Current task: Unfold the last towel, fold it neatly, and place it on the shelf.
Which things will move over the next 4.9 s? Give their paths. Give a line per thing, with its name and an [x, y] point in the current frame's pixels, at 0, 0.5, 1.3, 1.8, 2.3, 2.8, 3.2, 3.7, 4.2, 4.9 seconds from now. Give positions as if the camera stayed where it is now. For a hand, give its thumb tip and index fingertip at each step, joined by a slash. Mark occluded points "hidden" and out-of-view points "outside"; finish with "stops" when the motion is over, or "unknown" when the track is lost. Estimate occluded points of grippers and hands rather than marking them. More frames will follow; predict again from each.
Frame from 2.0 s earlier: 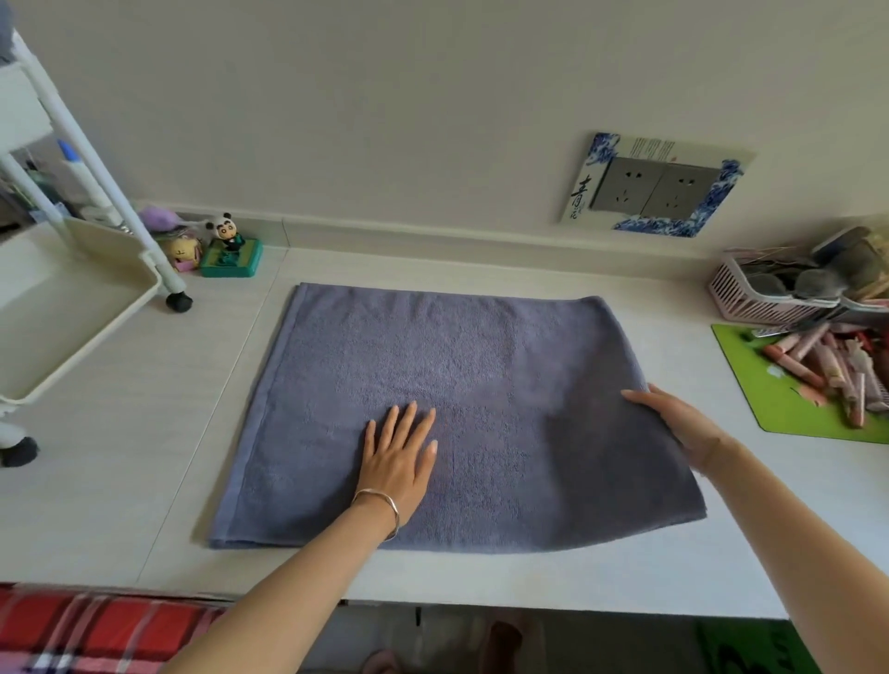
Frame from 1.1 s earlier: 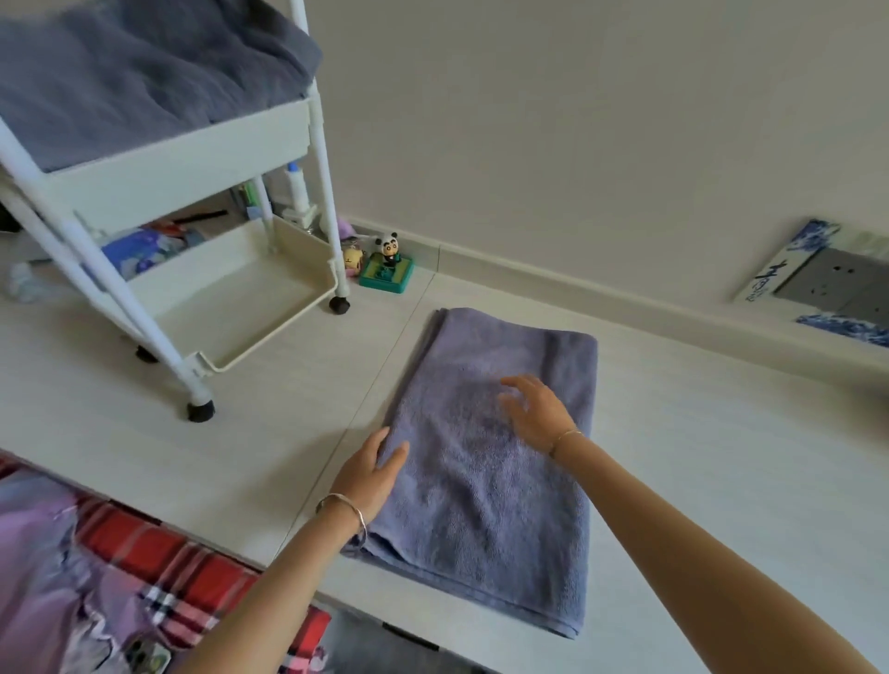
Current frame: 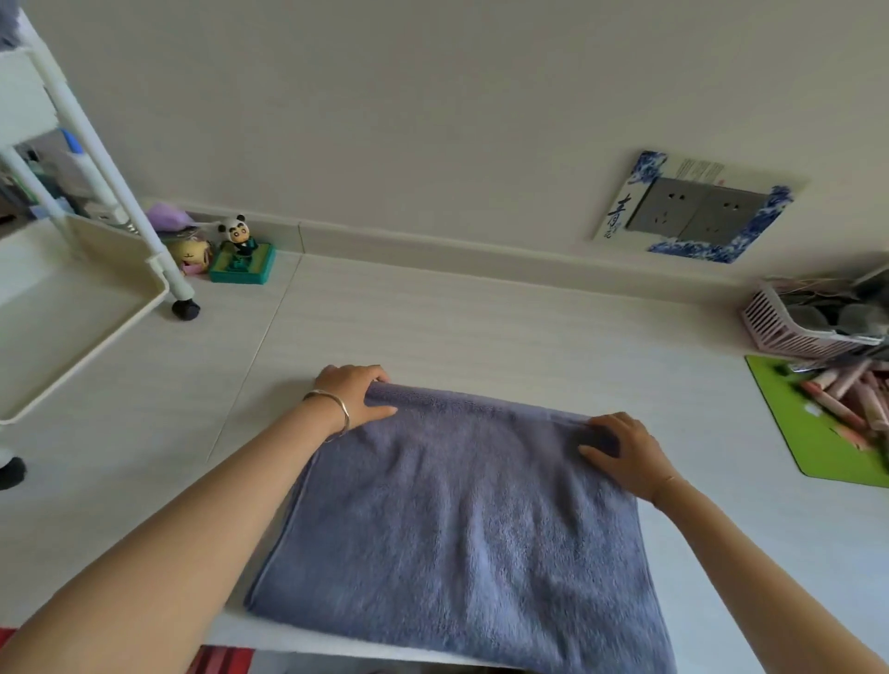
purple-gray towel: [465, 521] [471, 509] [467, 500] [471, 462] [471, 468] [466, 465] [469, 465] [456, 467] [401, 453] [403, 458]
left hand: [397, 403]/[387, 383] [356, 384]/[355, 389] [458, 446]/[460, 406] [461, 446]/[463, 407] [400, 467]/[396, 435] [426, 462]/[402, 425] [401, 465]/[364, 420] [295, 406]/[332, 404] [284, 411]/[329, 408] [383, 444]/[375, 451]
right hand: [583, 455]/[589, 431] [587, 410]/[604, 407] [489, 460]/[490, 423] [483, 461]/[477, 415] [541, 501]/[554, 462] [596, 473]/[630, 453] [605, 461]/[606, 471] [507, 393]/[494, 352] [330, 441]/[355, 386] [427, 402]/[433, 391]

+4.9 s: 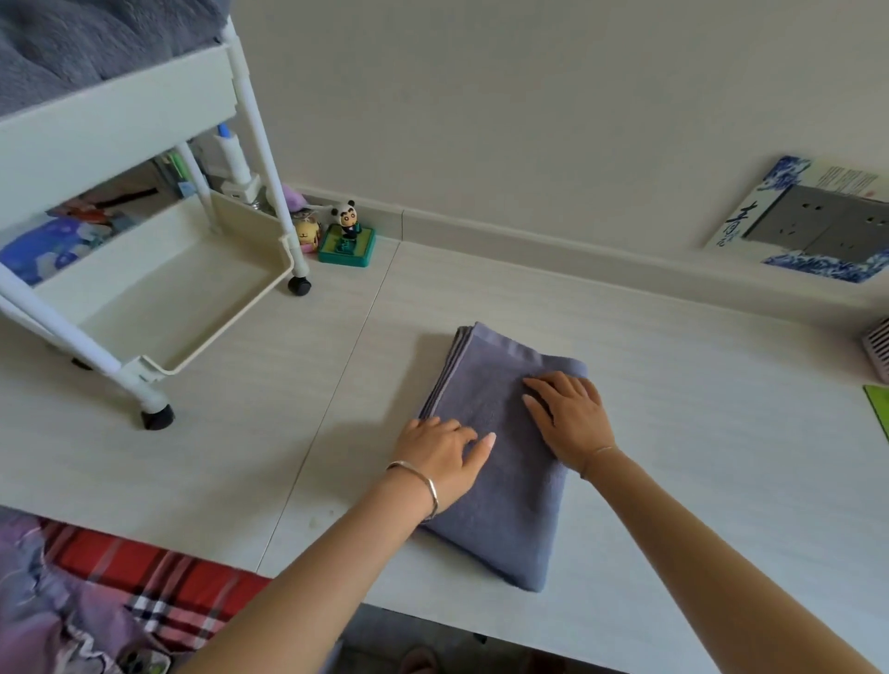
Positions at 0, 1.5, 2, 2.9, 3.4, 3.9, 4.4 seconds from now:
purple-gray towel: [503, 447] [520, 438] [522, 443] [468, 388] [252, 277] [181, 250] [174, 264]
left hand: [494, 432]/[475, 438] [496, 441]/[477, 406] [479, 446]/[421, 398] [409, 420]/[385, 401] [221, 346]/[194, 332] [173, 287]/[130, 292] [155, 291]/[112, 297]
right hand: [531, 396]/[528, 386] [528, 430]/[548, 390] [601, 447]/[629, 421] [552, 362]/[555, 369] [326, 220]/[351, 223] [227, 208]/[251, 204] [198, 214]/[220, 203]

